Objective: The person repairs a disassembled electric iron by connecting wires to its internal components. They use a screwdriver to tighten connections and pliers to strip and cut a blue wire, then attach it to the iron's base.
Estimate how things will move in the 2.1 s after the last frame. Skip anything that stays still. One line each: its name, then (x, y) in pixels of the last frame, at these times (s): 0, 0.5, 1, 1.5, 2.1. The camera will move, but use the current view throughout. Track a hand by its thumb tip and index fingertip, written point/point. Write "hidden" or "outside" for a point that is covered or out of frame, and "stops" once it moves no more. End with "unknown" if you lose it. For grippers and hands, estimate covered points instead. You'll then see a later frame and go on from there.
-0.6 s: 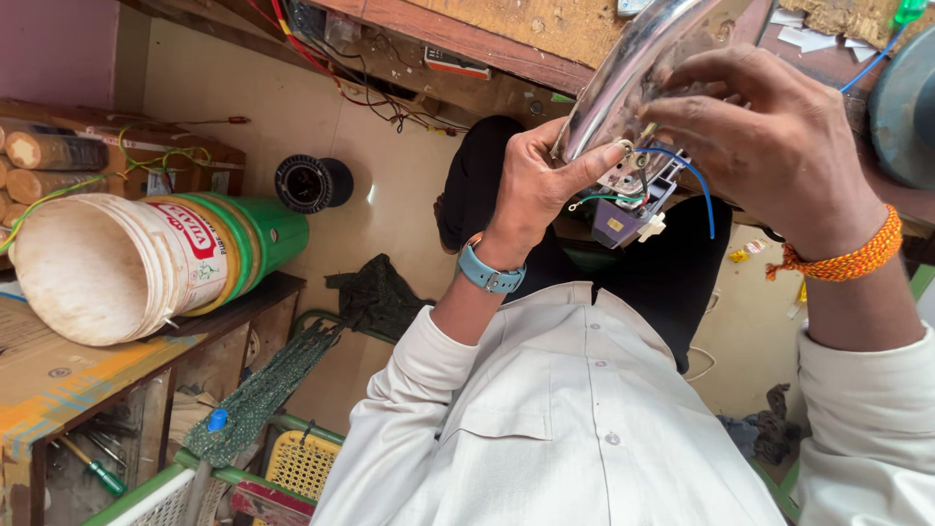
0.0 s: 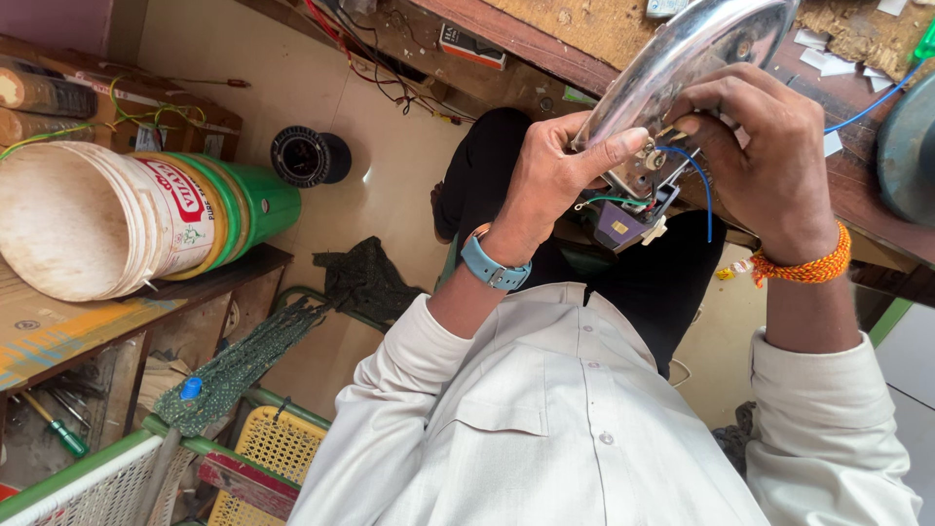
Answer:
disassembled chrome electric iron: (669, 105) (660, 108) (669, 102) (666, 98) (665, 129)
left hand: (637, 139)/(636, 144) (635, 133)/(632, 143) (637, 118)/(640, 133) (639, 113)/(641, 129) (653, 152)/(652, 155)
right hand: (677, 116)/(682, 110) (669, 118)/(687, 87) (685, 125)/(686, 108) (708, 115)/(668, 102) (695, 135)/(663, 47)

